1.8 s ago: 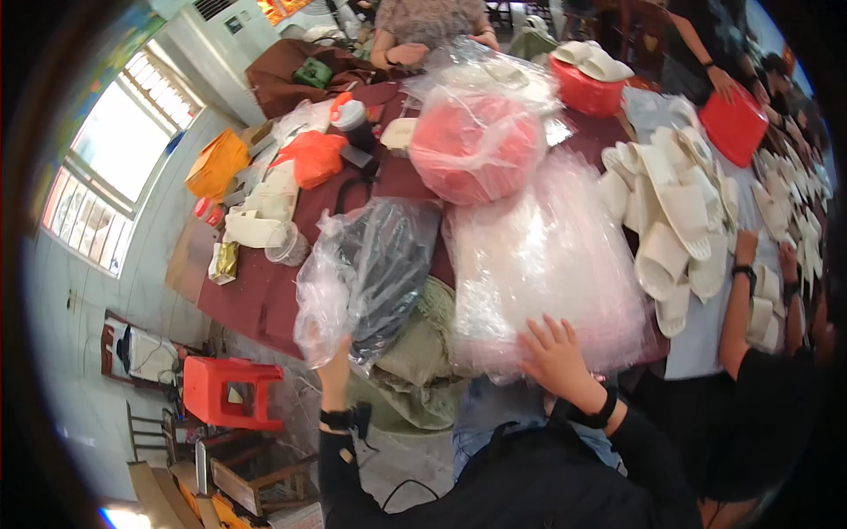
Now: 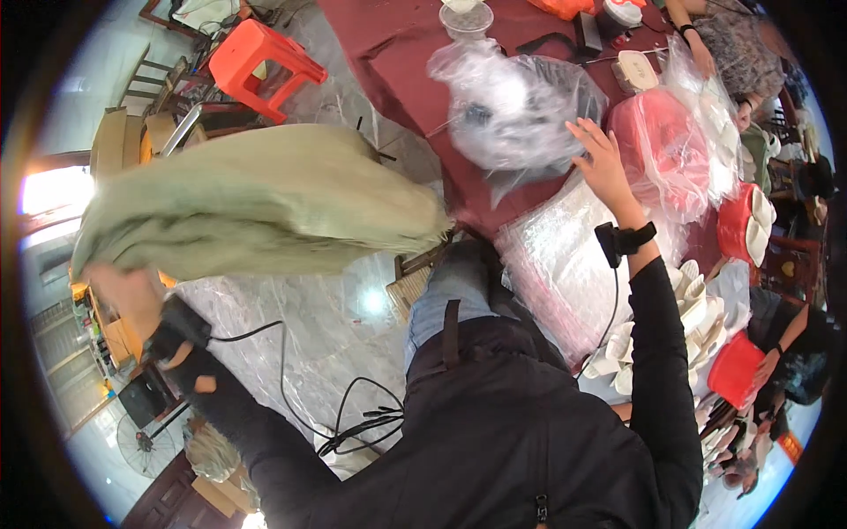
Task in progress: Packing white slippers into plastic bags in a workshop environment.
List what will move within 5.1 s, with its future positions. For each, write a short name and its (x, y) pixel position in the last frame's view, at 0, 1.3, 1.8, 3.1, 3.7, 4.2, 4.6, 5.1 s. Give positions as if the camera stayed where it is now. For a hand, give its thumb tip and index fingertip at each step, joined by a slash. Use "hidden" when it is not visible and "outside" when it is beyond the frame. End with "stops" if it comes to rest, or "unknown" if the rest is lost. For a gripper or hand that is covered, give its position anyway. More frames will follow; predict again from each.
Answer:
empty green woven sack: (265, 201) (361, 168) stops
clear bag of dark items: (519, 112) (497, 99) (513, 116) (515, 123) (521, 112) (566, 200) (577, 205) (568, 216)
stack of clear plastic bags: (576, 264) (590, 221) (628, 288) (623, 289) (594, 278) (614, 281) (606, 289) (606, 289)
left hand: (134, 245)/(108, 240) (510, 169)/(554, 150) (498, 180)/(527, 151) (411, 320)/(422, 312) (524, 159)/(543, 138) (582, 247)/(610, 233) (554, 294)/(575, 281) (404, 297)/(397, 294)
right hand: (586, 154)/(583, 128) (596, 242)/(595, 235) (653, 333)/(650, 328) (637, 337)/(634, 334) (600, 331)/(595, 326) (598, 319)/(594, 315) (520, 393)/(535, 397) (437, 382)/(450, 376)

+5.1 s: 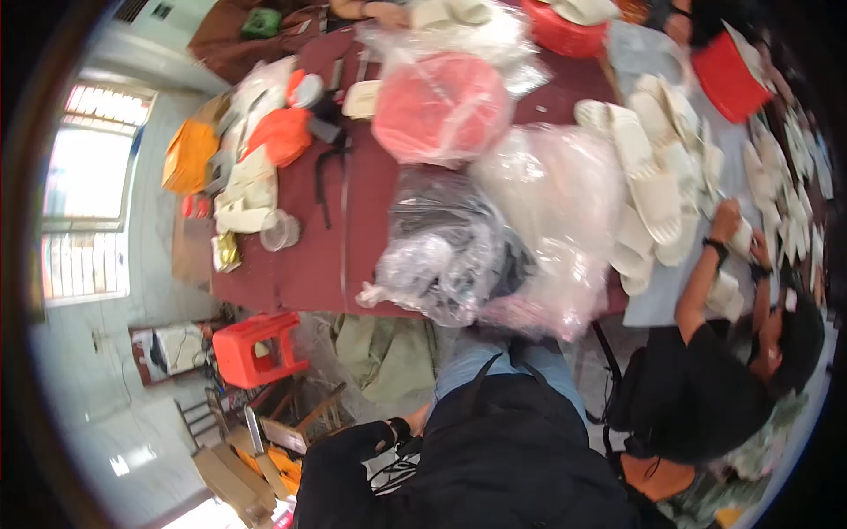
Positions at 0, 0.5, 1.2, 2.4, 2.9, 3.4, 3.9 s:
clear bag of dark items: (447, 249) (447, 249) (447, 249) (386, 211) (400, 249) (416, 241) (382, 255)
red tub wrapped in plastic: (441, 106) (441, 106) (441, 106) (441, 106) (441, 106) (417, 122) (382, 136)
left hand: (446, 404)/(451, 401) (439, 380)/(433, 365) (473, 394)/(482, 384) (370, 326)/(386, 311) (389, 278)/(385, 270) (397, 271)/(383, 272) (379, 288)/(388, 286)
right hand: (565, 409)/(571, 393) (579, 422)/(577, 413) (567, 372)/(563, 359) (393, 213)/(389, 190) (460, 163)/(459, 125) (465, 132)/(479, 137) (363, 179)/(366, 174)

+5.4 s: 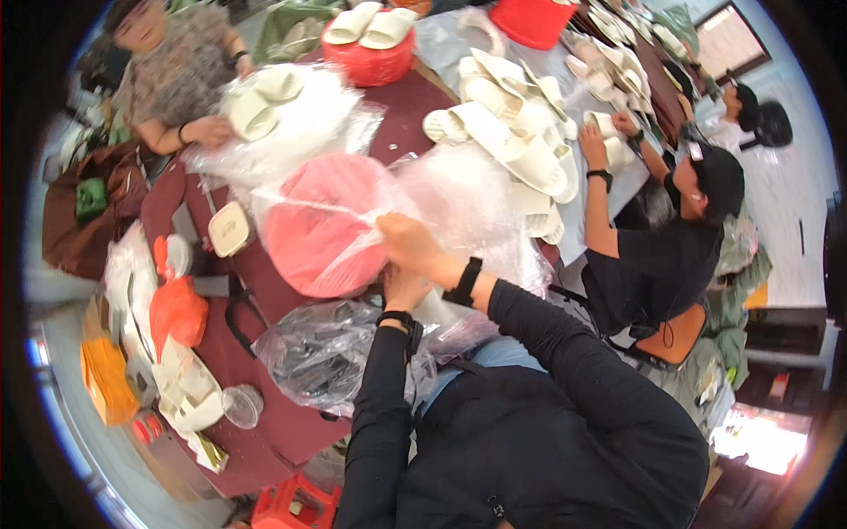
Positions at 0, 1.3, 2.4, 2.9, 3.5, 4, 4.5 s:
stack of clear plastic bags: (470, 231) (435, 237) (522, 305) stops
left hand: (430, 279)/(417, 251) (429, 270)/(422, 273) (588, 375)/(599, 361) (639, 410)/(637, 404) (689, 380)/(685, 375) (690, 326)/(682, 321) (713, 279)/(708, 276)
right hand: (384, 237)/(379, 233) (439, 293)/(431, 264) (538, 363)/(536, 359) (605, 414)/(602, 410) (682, 382)/(681, 378) (713, 295)/(716, 290) (714, 258)/(713, 254)

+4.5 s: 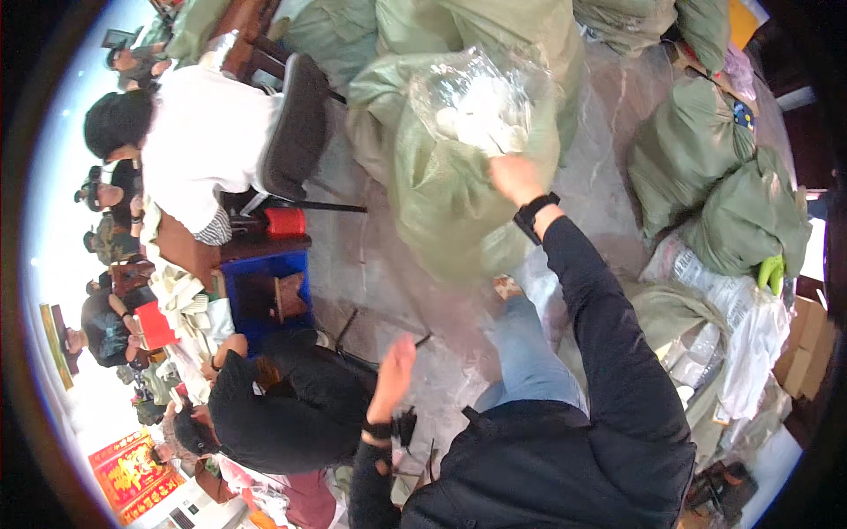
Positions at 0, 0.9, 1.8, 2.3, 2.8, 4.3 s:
green sack of packed slippers: (470, 165) (463, 266) (468, 389) (466, 458) (471, 464) (412, 492)
left hand: (411, 348)/(408, 338) (370, 330)/(381, 323) (514, 441)/(518, 438) (513, 495)/(516, 483) (574, 514)/(579, 503) outside/(412, 527)
right hand: (496, 181)/(495, 168) (519, 353)/(514, 345) (504, 408)/(511, 403) (486, 465)/(484, 456) (472, 477)/(476, 476) (402, 527)/(401, 517)

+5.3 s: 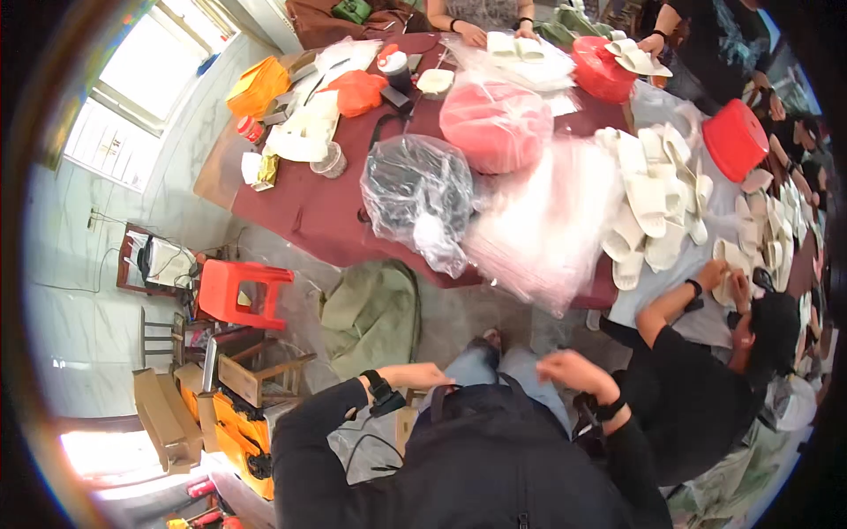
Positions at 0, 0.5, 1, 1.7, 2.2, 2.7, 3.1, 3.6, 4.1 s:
clear bag of dark items: (418, 196) (426, 186) (414, 127) (410, 189) (411, 203) (380, 206) (385, 207) (408, 200) (412, 186)
red tub wrapped in plastic: (495, 124) (495, 124) (495, 124) (501, 130) (487, 121) (468, 121) (484, 129) (486, 133) (496, 137)
left hand: (450, 381)/(450, 390) (395, 283)/(398, 282) (415, 245)/(411, 215) (368, 202)/(362, 189) (385, 229)/(390, 219) (377, 224)/(379, 223) (375, 225)/(382, 224) (378, 219)/(380, 199) (419, 209)/(432, 176)
right hand: (536, 375)/(533, 371) (429, 230)/(421, 217) (428, 108)/(440, 92) (541, 131)/(572, 135) (487, 122)/(486, 137) (432, 83)/(428, 98) (441, 87)/(446, 92) (512, 170)/(518, 169) (506, 303)/(509, 303)

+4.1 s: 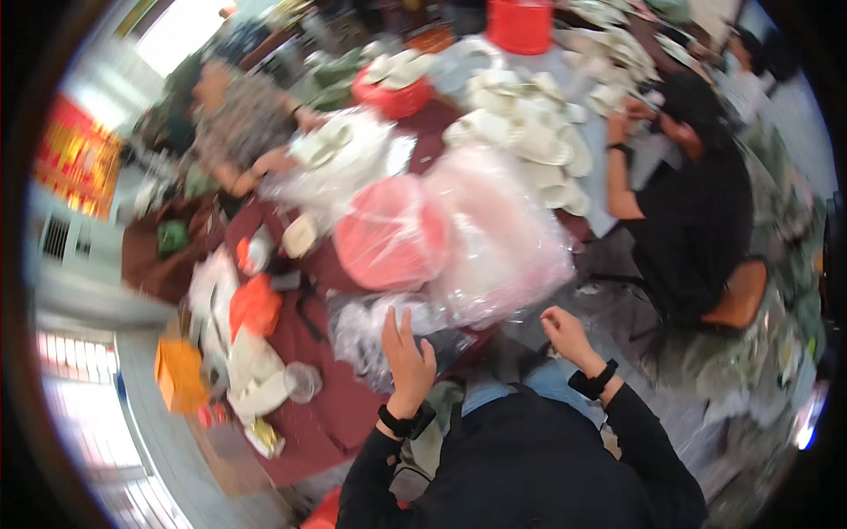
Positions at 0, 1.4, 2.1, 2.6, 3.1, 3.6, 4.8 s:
empty green woven sack: (434, 423) (434, 423) (434, 423) (434, 423) (434, 423) (434, 423) (422, 518)
green sack of packed slippers: (715, 364) (715, 364) (722, 336) (733, 349) (718, 355) stops
left hand: (425, 343)/(406, 311) (713, 355)/(719, 343) (665, 348)/(664, 346) (704, 408)/(704, 395) (631, 511)/(625, 508) outside outside
right hand: (546, 321)/(546, 318) (727, 358)/(745, 355) (710, 401)/(722, 374) (716, 391)/(717, 374) (653, 472)/(647, 469) (558, 498)/(548, 491) outside

